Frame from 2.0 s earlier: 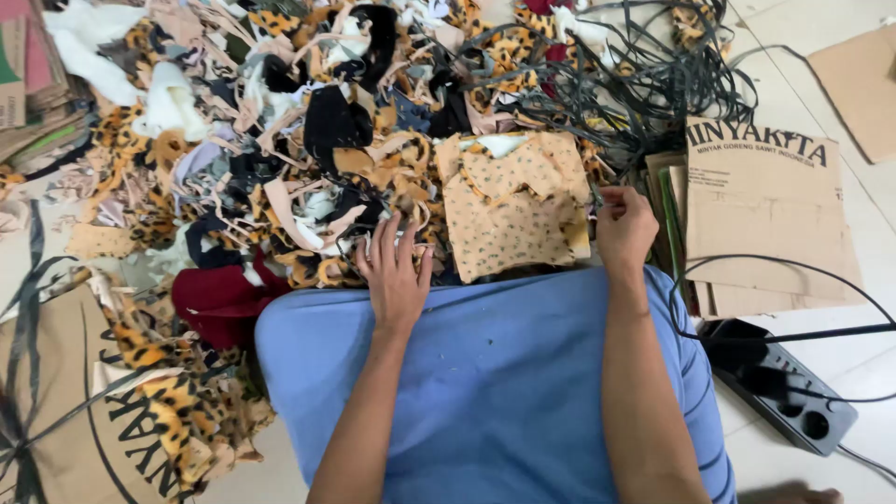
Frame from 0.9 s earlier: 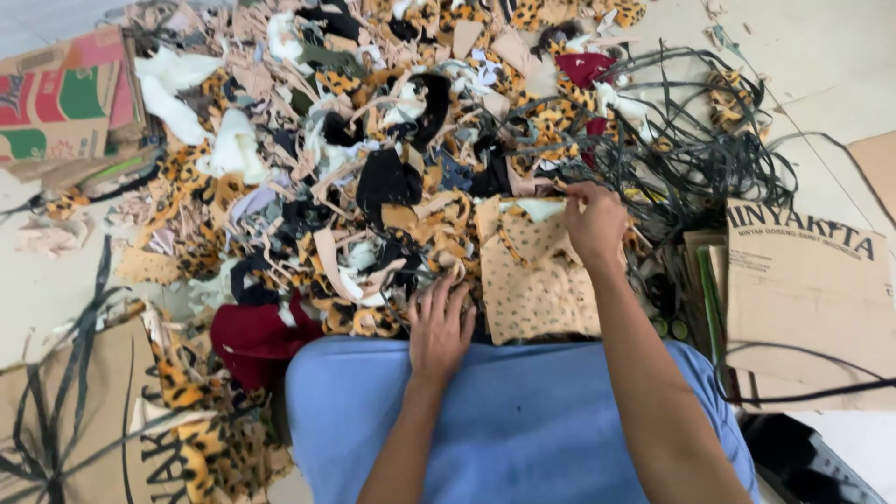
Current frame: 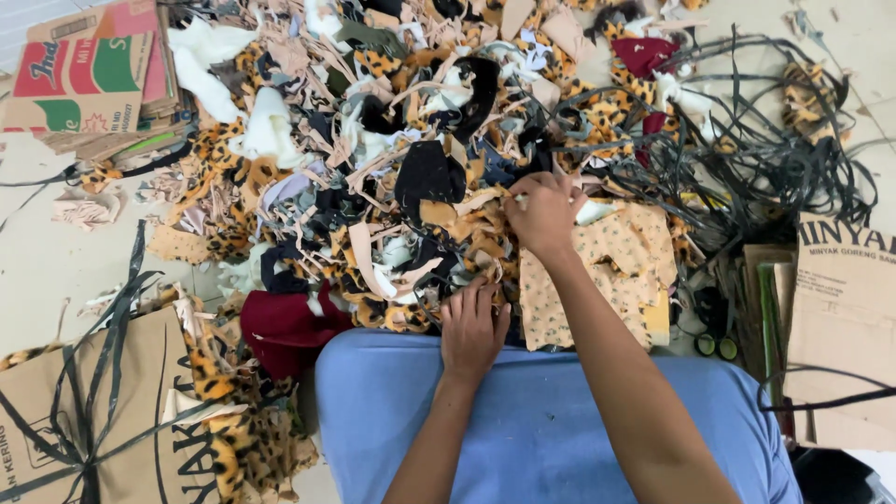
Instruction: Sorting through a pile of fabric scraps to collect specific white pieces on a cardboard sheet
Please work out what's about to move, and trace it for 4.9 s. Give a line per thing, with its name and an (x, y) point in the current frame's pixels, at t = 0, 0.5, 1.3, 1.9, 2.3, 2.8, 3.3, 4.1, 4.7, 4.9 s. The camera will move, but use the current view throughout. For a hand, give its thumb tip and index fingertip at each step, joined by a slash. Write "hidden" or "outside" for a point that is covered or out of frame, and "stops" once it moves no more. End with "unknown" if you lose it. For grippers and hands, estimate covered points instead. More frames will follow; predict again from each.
leopard-print fabric scrap: (459, 217) (459, 217) (472, 209) (510, 203) (517, 223) (480, 243) (456, 252) (461, 268) (473, 275) (479, 281)
black fabric piece: (428, 175) (428, 175) (428, 175) (468, 233) (445, 269) hidden hidden hidden hidden hidden
left hand: (508, 302)/(495, 286) (507, 302)/(494, 286) (508, 304)/(493, 288) (511, 304)/(494, 277) (495, 274)/(482, 249) (478, 262)/(481, 249) (468, 279)/(458, 257) (448, 275)/(448, 277) (462, 282)/(457, 283) (460, 288)/(456, 284)
right hand: (506, 203)/(512, 197) (553, 175)/(555, 179) (492, 179)/(490, 176) (522, 195)/(517, 181) (561, 218)/(556, 207) (522, 271)/(520, 257) (491, 256)/(489, 239) (529, 266)/(522, 257) (519, 287)/(519, 270) (544, 289)/(521, 280)

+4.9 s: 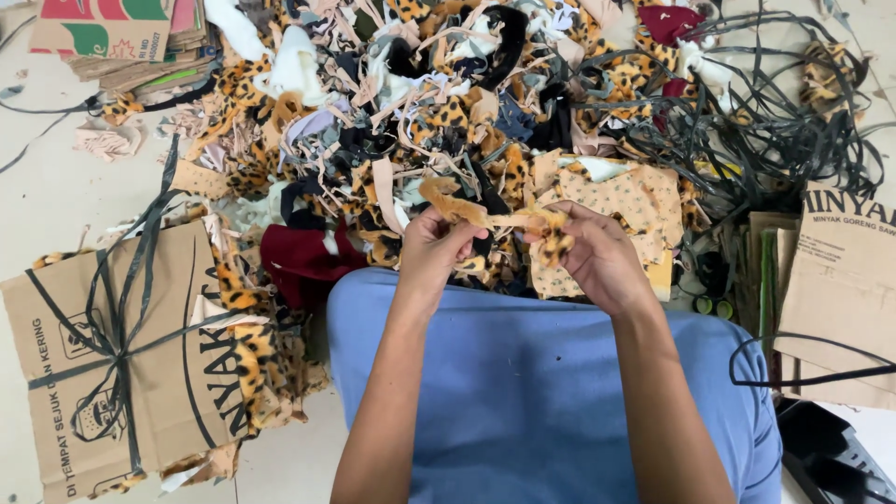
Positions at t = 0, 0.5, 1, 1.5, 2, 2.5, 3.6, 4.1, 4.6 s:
leopard-print fabric scrap: (501, 218) (519, 250) (518, 284) (534, 284) (530, 266) (510, 244) (459, 231) (456, 235) (467, 232)
black-handled scissors: (713, 270) (713, 270) (703, 262) (696, 256) (762, 239) (764, 230) (508, 290) (504, 276) (510, 281)
left hand: (484, 220)/(479, 218) (526, 276)/(529, 200) (526, 261)/(525, 264) (540, 276)/(522, 235) (531, 244)/(531, 238) (501, 230)/(497, 230) (453, 236)/(426, 235) (455, 235)/(423, 236) (470, 242)/(436, 231)
right hand: (565, 226)/(543, 217) (533, 247)/(524, 242) (682, 255)/(699, 249) (670, 269)/(726, 263) (748, 268)/(791, 250) (735, 254)/(777, 233) (508, 296)/(477, 295) (491, 282)/(489, 277) (503, 304)/(485, 282)

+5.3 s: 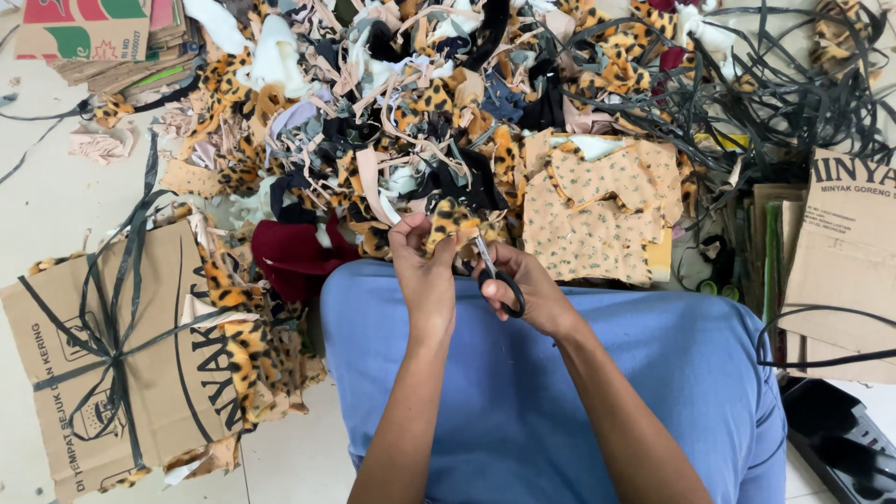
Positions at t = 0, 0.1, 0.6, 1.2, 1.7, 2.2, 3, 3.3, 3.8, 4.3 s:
leopard-print fabric scrap: (454, 225) (453, 225) (457, 225) (439, 239) (491, 249) (630, 262) (650, 266) (648, 259) (678, 232) (680, 248)
black-handled scissors: (491, 272) (489, 272) (496, 272) (495, 283) (718, 197) (689, 235) (688, 240) hidden hidden hidden
left hand: (451, 237)/(422, 218) (449, 239)/(420, 218) (453, 241)/(425, 217) (420, 239)/(423, 211) (479, 243)/(490, 248) (625, 268)/(616, 265) (655, 267)/(643, 266) (647, 263)/(634, 264) (648, 232)/(644, 222) (661, 239)/(658, 233)
right hand: (476, 283)/(478, 274) (470, 285)/(475, 273) (483, 287)/(478, 272) (459, 307)/(481, 263) (703, 216)/(727, 217) (706, 251)/(700, 236) (696, 259)/(692, 245) (703, 232)/(698, 216) (688, 252)/(690, 235) (683, 253)/(682, 249)

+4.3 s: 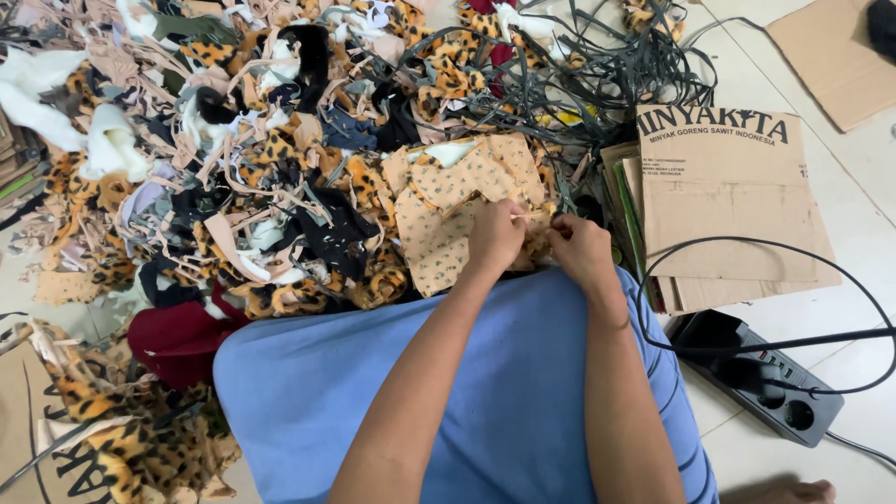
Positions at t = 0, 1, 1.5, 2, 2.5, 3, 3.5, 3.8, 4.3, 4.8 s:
leopard-print fabric scrap: (535, 228) (531, 230) (464, 225) stops
bunch of beige and white fabric strips: hidden hidden hidden hidden (252, 245) (252, 245) (246, 193) (171, 160) (212, 184) (46, 150)
left hand: (525, 222)/(525, 217) (530, 253)/(523, 243) (467, 230)/(438, 197) (466, 227)/(441, 185) (377, 221)/(330, 185) (277, 253)/(205, 237) (276, 265)/(242, 256) (275, 261)/(239, 254) (255, 252)/(212, 249) (255, 254)/(223, 253)
right hand: (552, 229)/(551, 225) (547, 230)/(546, 218) (504, 215)/(501, 183) (487, 214)/(484, 184) (478, 222)/(468, 185) (271, 234)/(260, 182) (272, 173)/(241, 158) (180, 145)/(144, 122) (229, 191)/(218, 182) (93, 126)/(58, 127)

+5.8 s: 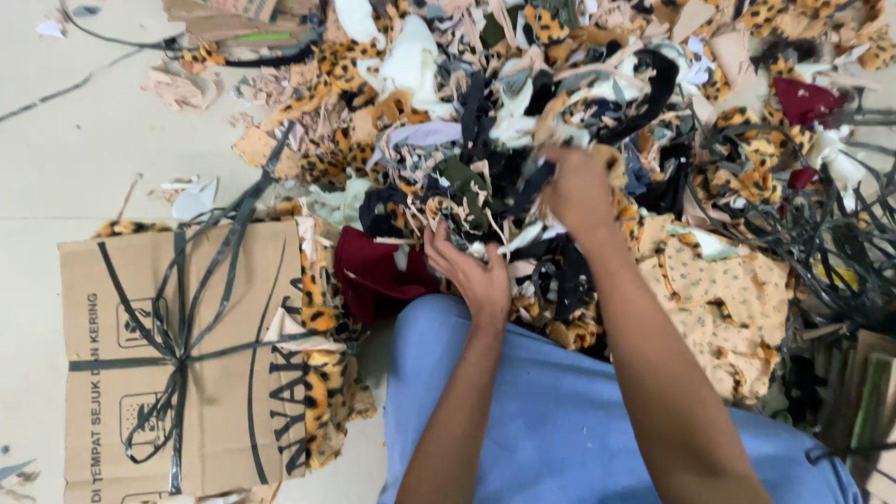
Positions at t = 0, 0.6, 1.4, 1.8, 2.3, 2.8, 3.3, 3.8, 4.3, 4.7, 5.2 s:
bunch of black and mixed fabric scraps: (543, 171) (587, 72) (644, 91) (551, 163) (550, 173) (689, 103) (765, 112) (830, 112) (774, 112) outside outside
left hand: (486, 251)/(443, 221) (489, 239)/(426, 221) (467, 231)/(465, 222) (434, 236)/(433, 229) (430, 245)/(432, 233) (431, 248)/(433, 237) (574, 217)/(513, 166) (563, 32)/(567, 27) (761, 77)/outside (654, 215)/(632, 169) (738, 206)/(773, 195)
right hand: (554, 184)/(538, 157) (602, 63)/(592, 10) (667, 71)/(696, 49) (558, 170)/(546, 125) (532, 197)/(546, 155) (726, 104)/(713, 91) (869, 107)/(819, 82) outside/(893, 71) (662, 179)/(667, 150) (833, 155)/(846, 137) outside

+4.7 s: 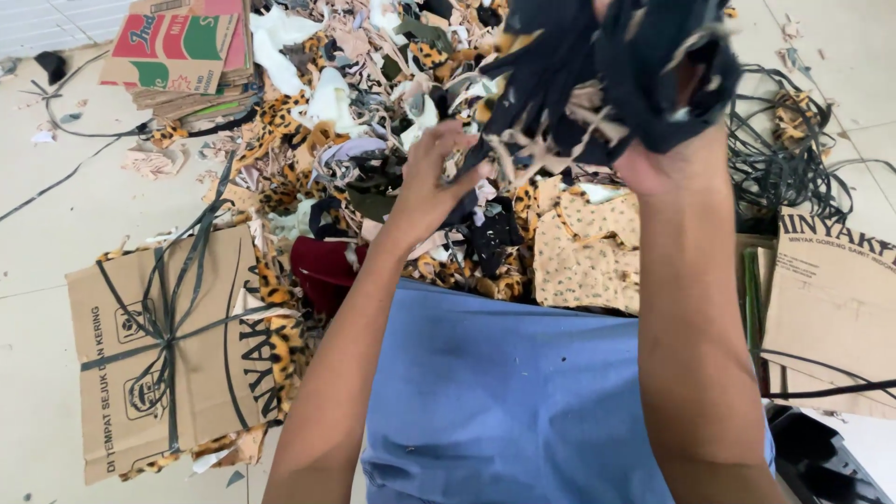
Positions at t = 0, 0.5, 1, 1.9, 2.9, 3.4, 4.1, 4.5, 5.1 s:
bunch of black and mixed fabric scraps: (609, 77) (678, 140) (621, 231) (615, 216) (619, 214) (615, 221) (627, 236) (625, 228) (621, 229)
left hand: (493, 166)/(478, 140) (545, 146)/(569, 134) (581, 233)/(563, 201) (578, 212)/(560, 184) (581, 208)/(563, 179) (591, 236)/(590, 237) (627, 234)/(611, 216) (609, 207)/(606, 207) (625, 250)/(620, 239)
right hand: (557, 91)/(557, 78) (679, 115)/(697, 92) (624, 224)/(640, 185) (662, 217)/(682, 188) (668, 221)/(680, 212) (641, 228)/(653, 217) (658, 228)/(682, 212) (660, 210)/(669, 195) (659, 212)/(667, 208)

